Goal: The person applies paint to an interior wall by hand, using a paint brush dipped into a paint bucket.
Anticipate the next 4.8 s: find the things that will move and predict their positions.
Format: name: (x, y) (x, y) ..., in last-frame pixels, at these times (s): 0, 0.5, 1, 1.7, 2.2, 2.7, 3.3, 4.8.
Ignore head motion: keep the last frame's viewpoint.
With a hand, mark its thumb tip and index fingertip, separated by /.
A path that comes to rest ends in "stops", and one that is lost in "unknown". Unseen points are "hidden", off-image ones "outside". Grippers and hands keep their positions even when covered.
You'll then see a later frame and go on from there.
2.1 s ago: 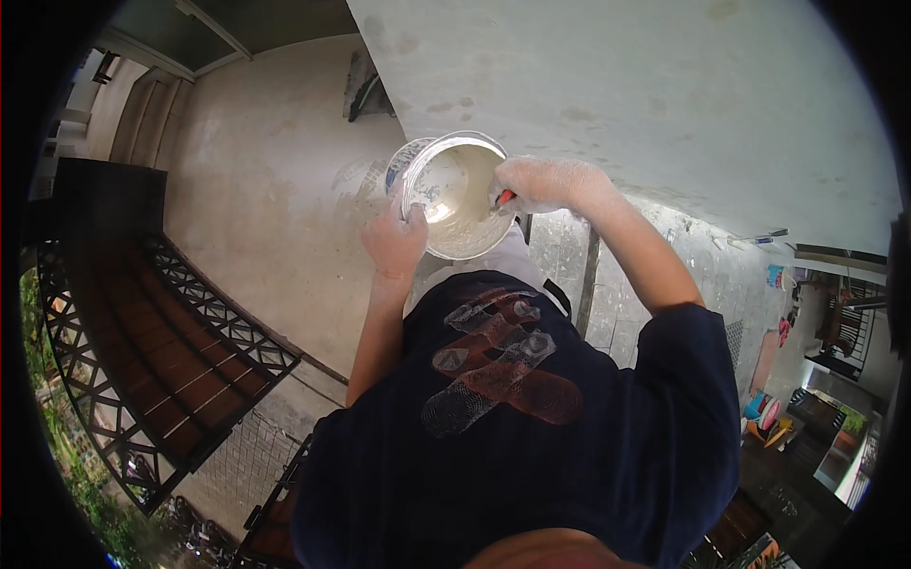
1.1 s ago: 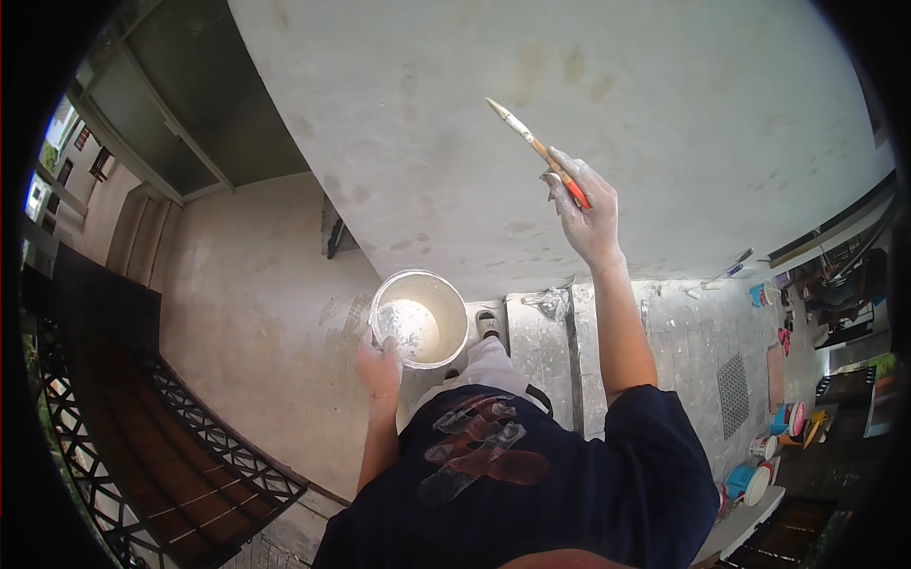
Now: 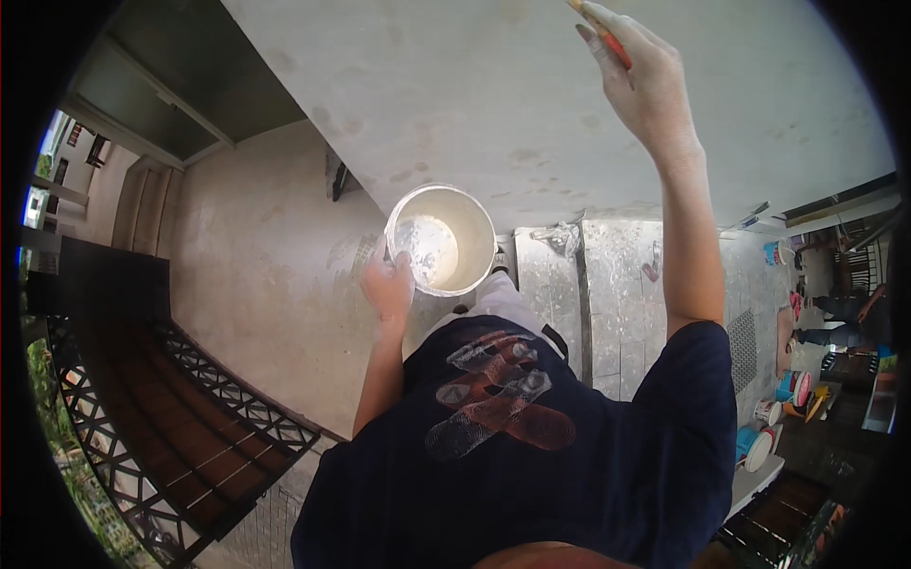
white plastic paint bucket: (440, 240) (434, 203) (427, 190) (428, 190) (431, 199) (432, 200) (435, 201) (455, 216)
paint brush with red-tipped handle: (587, 14) (476, 209) (448, 215) (436, 193) (453, 189) (462, 212) (469, 194) (523, 97)
left hand: (402, 254)/(381, 234) (404, 228)/(387, 192) (415, 219)/(396, 178) (417, 226)/(387, 195) (414, 230)/(386, 203) (422, 227)/(394, 198) (424, 228)/(394, 204) (423, 224)/(403, 208)
right hand: (585, 32)/(582, 1) (489, 218)/(478, 204) (453, 219)/(449, 213) (436, 198)/(438, 196) (458, 182)/(460, 192) (462, 207)/(465, 211) (471, 183)/(478, 198) (519, 146)/(518, 126)

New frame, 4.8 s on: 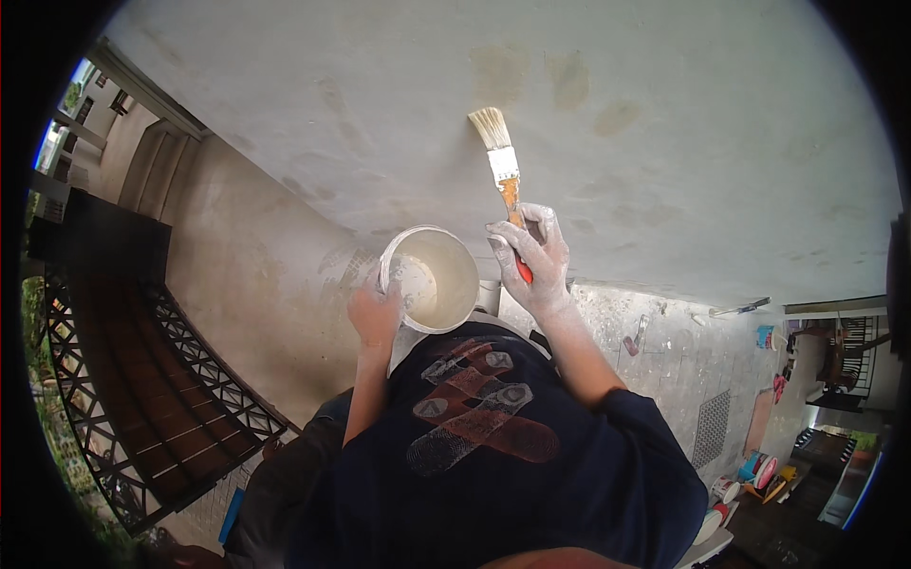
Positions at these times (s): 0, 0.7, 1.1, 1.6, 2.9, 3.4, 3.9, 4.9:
white plastic paint bucket: (430, 280) (426, 289) (425, 294) (411, 301) (395, 304) (393, 299) (395, 300) (406, 293)
paint brush with red-tipped handle: (508, 189) (511, 190) (522, 150) (533, 151) (542, 177) (406, 316) (400, 313) (449, 300)
left hand: (395, 285)/(379, 263) (392, 291)/(379, 269) (392, 295)/(379, 273) (377, 308)/(366, 288) (363, 325)/(354, 307) (359, 318)/(345, 298) (367, 322)/(352, 301) (368, 307)/(355, 288)
right hand: (491, 246)/(492, 226) (493, 237)/(494, 229) (499, 194)/(499, 195) (519, 174)/(520, 184) (531, 194)/(535, 202) (411, 329)/(405, 310) (401, 319)/(404, 311) (472, 289)/(457, 298)

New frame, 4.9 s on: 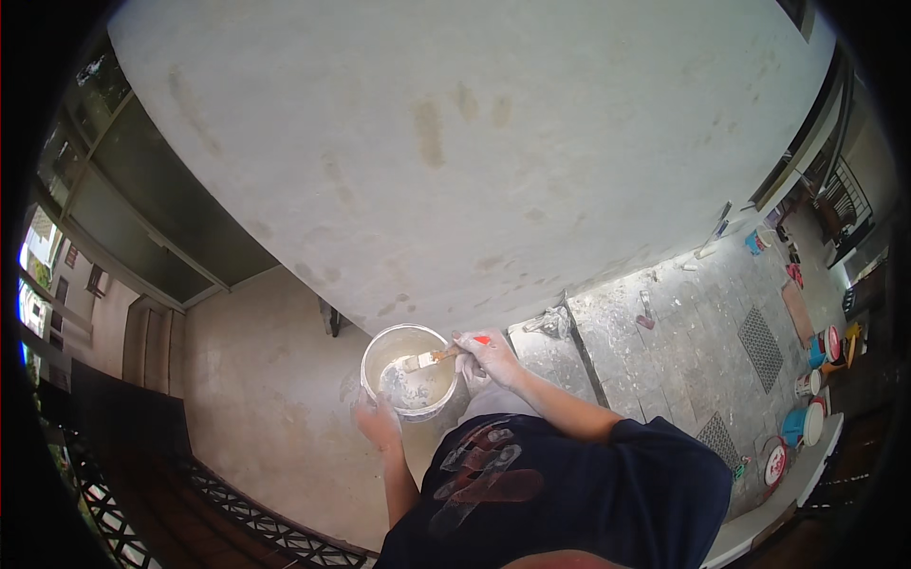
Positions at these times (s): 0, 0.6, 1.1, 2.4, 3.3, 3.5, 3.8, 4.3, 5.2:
white plastic paint bucket: (408, 371) (437, 361) (434, 364) (394, 385) (416, 370) (420, 368) (416, 375) (410, 379) (402, 389)
paint brush with red-tipped handle: (443, 354) (542, 245) (562, 283) (509, 267) (499, 317) (502, 325) (488, 322) (452, 317) (380, 233)
left hand: (380, 395)/(363, 383) (407, 382)/(399, 372) (401, 379)/(397, 370) (381, 408)/(393, 407) (403, 387)/(398, 384) (405, 384)/(414, 387) (409, 393)/(404, 393) (407, 397)/(400, 400) (401, 406)/(394, 408)
right hand: (456, 335)/(450, 350) (596, 256)/(559, 249) (585, 299)/(566, 297) (514, 273)/(506, 273) (509, 324)/(502, 322) (512, 334)/(503, 333) (499, 333)/(490, 333) (466, 325)/(458, 327) (375, 237)/(376, 245)

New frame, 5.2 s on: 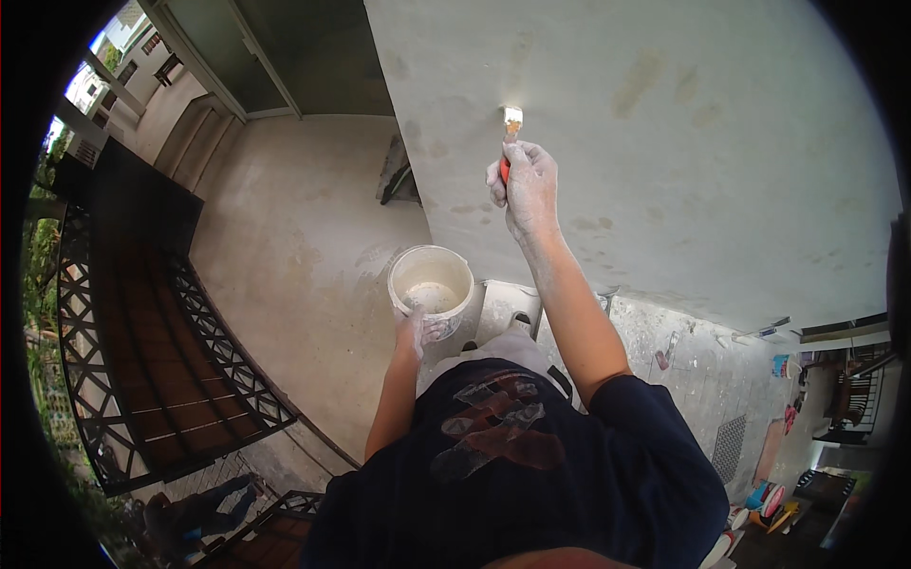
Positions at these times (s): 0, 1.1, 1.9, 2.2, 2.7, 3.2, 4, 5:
white plastic paint bucket: (431, 290) (431, 287) (427, 284) (423, 285) (428, 284) (431, 275) (415, 254) (419, 265)
paint brush with red-tipped handle: (511, 138) (510, 168) (553, 99) (550, 100) (544, 105) (459, 270) (431, 270) (437, 283)
left hand: (422, 306)/(413, 303) (416, 297)/(414, 297) (414, 297)/(408, 297) (411, 298)/(405, 297) (415, 297)/(407, 295) (422, 300)/(407, 288) (402, 306)/(381, 281) (407, 314)/(369, 275)
right hand: (505, 139)/(500, 147) (509, 198)/(510, 185) (560, 128)/(565, 112) (560, 129)/(560, 112) (549, 137)/(545, 117) (459, 272)/(464, 266) (434, 279)/(427, 260) (442, 292)/(431, 278)

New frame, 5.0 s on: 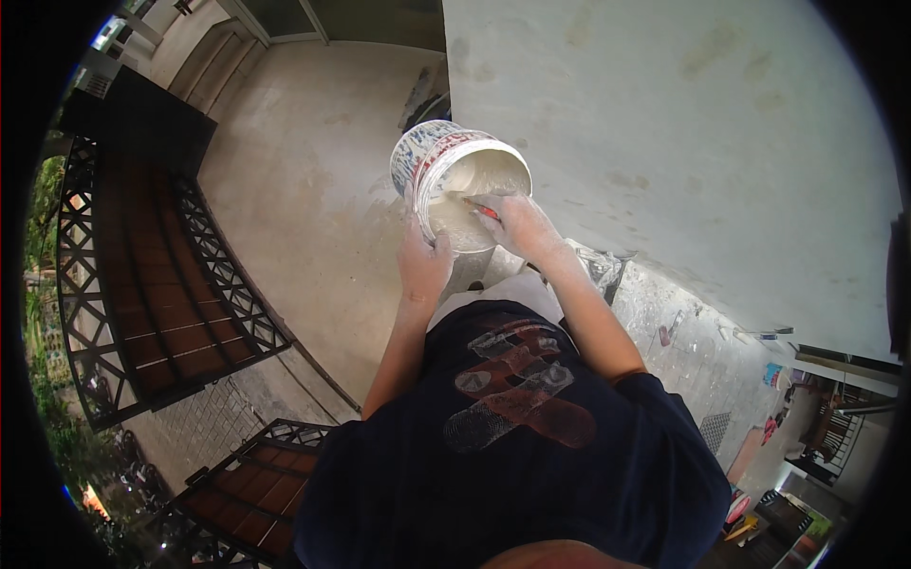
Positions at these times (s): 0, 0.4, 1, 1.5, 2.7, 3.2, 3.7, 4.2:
paint brush with red-tipped handle: (477, 208) (506, 193) (580, 99) (587, 60) (577, 60) (586, 70) (569, 67) (556, 46)
left hand: (440, 235)/(407, 189) (441, 227)/(416, 196) (445, 227)/(425, 206) (440, 226)/(421, 205) (443, 228)/(423, 204) (441, 226)/(421, 204) (451, 227)/(431, 205) (445, 229)/(423, 206)
right hand: (481, 217)/(471, 201) (526, 195)/(517, 193) (585, 131)/(587, 116) (579, 92)/(596, 64) (568, 90)/(588, 66) (577, 96)/(596, 74) (564, 95)/(582, 71) (555, 77)/(566, 54)

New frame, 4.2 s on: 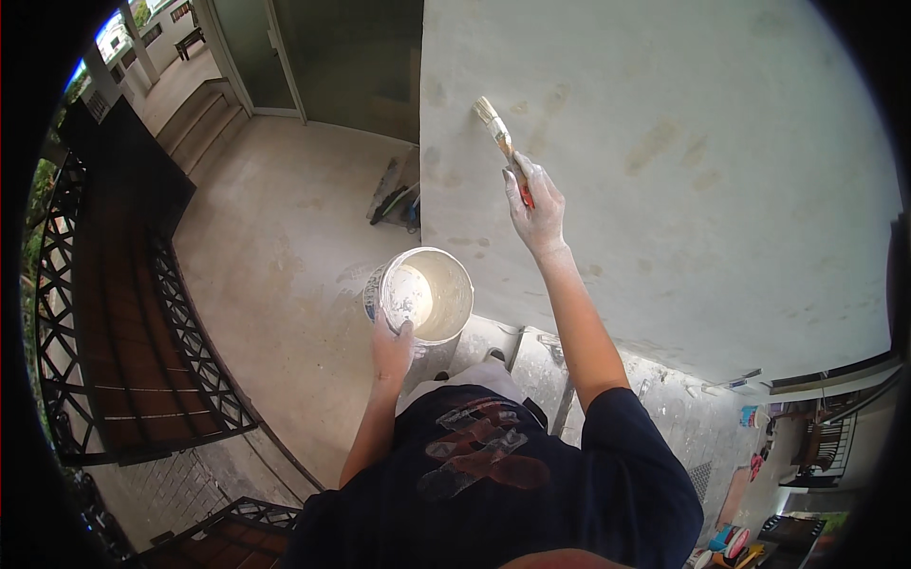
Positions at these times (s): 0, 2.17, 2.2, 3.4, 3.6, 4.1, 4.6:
white plastic paint bucket: (421, 296) (447, 303) (446, 303) (445, 296) stops
paint brush with red-tipped handle: (507, 148) (598, 77) (597, 69) (613, 62) (602, 45) (594, 53) (590, 71)
left hand: (407, 323)/(387, 301) (428, 321)/(413, 300) (427, 321)/(413, 300) stops
right hand: (506, 177)/(515, 155) (615, 116)/(611, 92) (616, 104)/(612, 79) (600, 96)/(607, 67) (588, 87)/(594, 58) (579, 89)/(595, 54) (577, 107)/(597, 73)

